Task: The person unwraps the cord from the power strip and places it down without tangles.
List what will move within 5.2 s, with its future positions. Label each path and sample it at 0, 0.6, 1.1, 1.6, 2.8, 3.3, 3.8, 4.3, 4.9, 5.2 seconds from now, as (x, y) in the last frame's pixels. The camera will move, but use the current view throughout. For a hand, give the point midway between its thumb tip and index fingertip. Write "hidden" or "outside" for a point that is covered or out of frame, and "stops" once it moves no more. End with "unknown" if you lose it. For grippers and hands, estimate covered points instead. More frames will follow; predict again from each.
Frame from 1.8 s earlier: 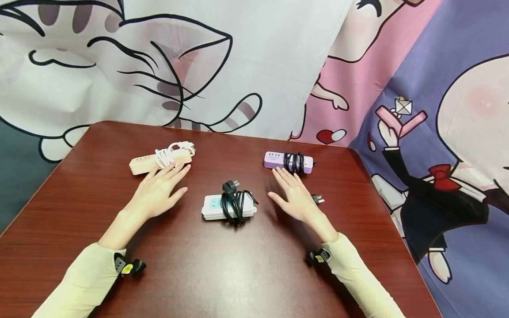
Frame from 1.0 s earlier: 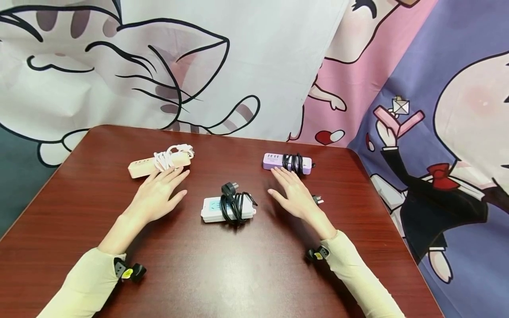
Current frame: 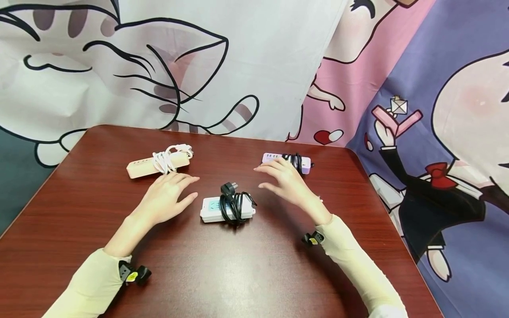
left hand: (195, 186) (204, 192) (210, 197) (216, 202) (220, 207) (221, 209) stops
right hand: (256, 178) (242, 182) (236, 188) (230, 191) (230, 201) (228, 201) (232, 197) (236, 202) (238, 203) (240, 205)

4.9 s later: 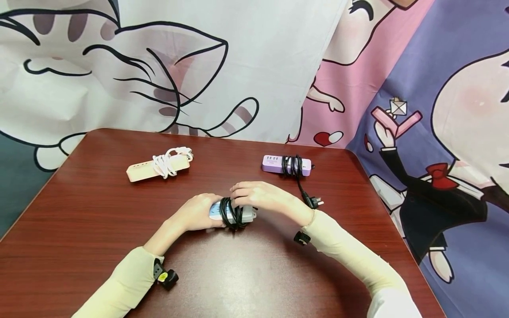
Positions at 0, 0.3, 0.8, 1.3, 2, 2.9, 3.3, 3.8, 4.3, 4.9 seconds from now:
white power strip with black cord: (230, 213) (230, 213) (227, 205) (225, 201) (225, 200) (223, 198) (223, 198) stops
left hand: (224, 213) (224, 213) (222, 210) (218, 206) (218, 204) (216, 202) (217, 203) (217, 204) stops
right hand: (239, 205) (240, 208) (248, 202) (254, 210) (261, 217) (266, 214) (267, 212) (270, 209) (270, 205) (270, 201)

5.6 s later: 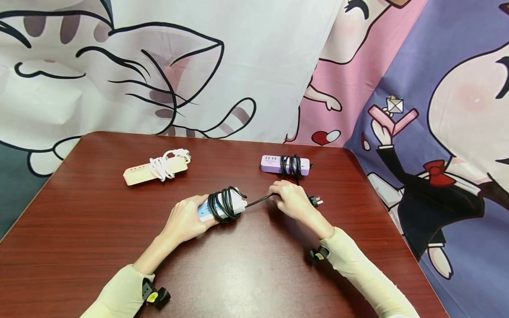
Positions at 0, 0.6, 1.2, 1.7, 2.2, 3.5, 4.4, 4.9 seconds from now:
right hand: (270, 198) (270, 194) (272, 189) (273, 184) (272, 179) (274, 174) (277, 176) (280, 176)

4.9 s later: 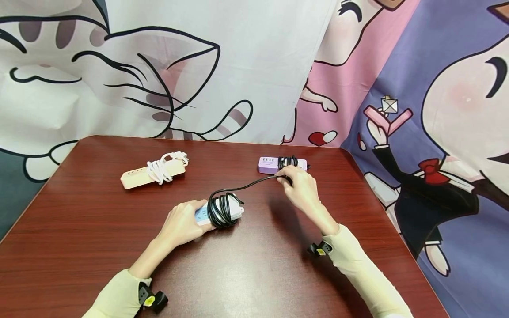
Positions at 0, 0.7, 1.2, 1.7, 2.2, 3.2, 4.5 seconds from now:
white power strip with black cord: (218, 211) (215, 211) (213, 210) (212, 210) (210, 208) (207, 207) (204, 204)
left hand: (211, 216) (209, 216) (206, 215) (205, 216) (203, 213) (200, 212) (197, 209)
right hand: (277, 177) (281, 180) (285, 185) (287, 189) (289, 193) (291, 200) (298, 204)

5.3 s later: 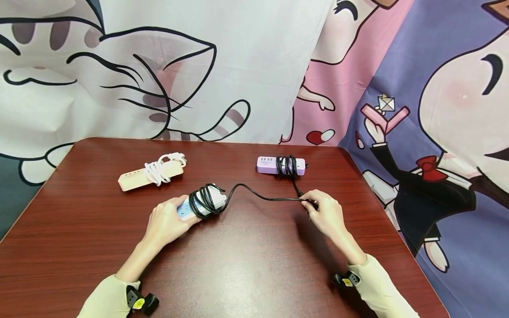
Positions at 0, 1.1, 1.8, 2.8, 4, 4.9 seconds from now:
right hand: (301, 202) (300, 216) (298, 216) (284, 208) (251, 201) (229, 221)

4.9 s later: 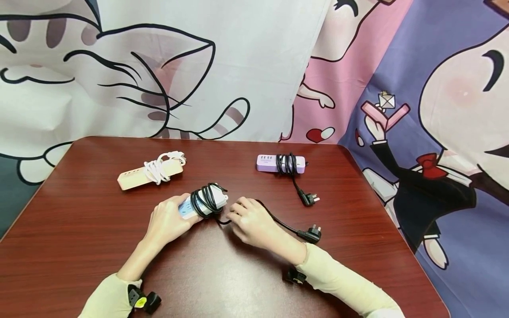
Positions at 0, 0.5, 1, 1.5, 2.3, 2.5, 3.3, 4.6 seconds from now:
left hand: (193, 207) (195, 208) (197, 209) (197, 208) (200, 210) stops
right hand: (229, 220) (235, 215) (238, 210) (237, 205) (243, 191) (244, 188) (245, 182) (256, 184)

